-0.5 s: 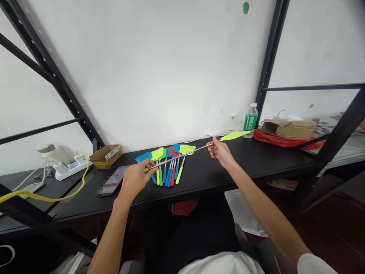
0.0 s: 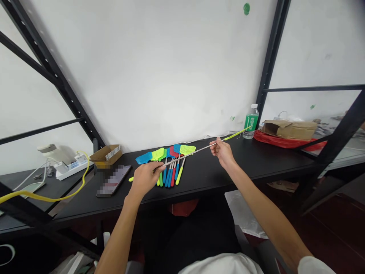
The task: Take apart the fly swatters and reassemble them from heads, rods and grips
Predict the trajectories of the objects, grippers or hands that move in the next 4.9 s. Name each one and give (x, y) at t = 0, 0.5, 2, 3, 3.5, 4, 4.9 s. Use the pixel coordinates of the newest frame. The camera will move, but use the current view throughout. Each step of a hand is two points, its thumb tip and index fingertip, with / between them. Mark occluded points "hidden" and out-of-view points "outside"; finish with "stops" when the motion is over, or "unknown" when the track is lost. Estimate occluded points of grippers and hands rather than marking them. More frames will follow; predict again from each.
yellow-green telescopic fly swatter: (191, 153) (194, 154) (189, 152) (169, 146) (162, 151) (163, 154) (170, 156)
left hand: (164, 166)/(163, 165) (165, 168)/(164, 178) (137, 168)/(136, 168) (148, 156)/(149, 156) (122, 158)/(127, 158) (109, 160)/(116, 161) (105, 162)/(113, 171)
right hand: (217, 135)/(211, 144) (219, 134)/(214, 143) (239, 132)/(235, 138) (228, 132)/(224, 137) (230, 132)/(224, 135) (247, 133)/(241, 138) (256, 136)/(251, 142)

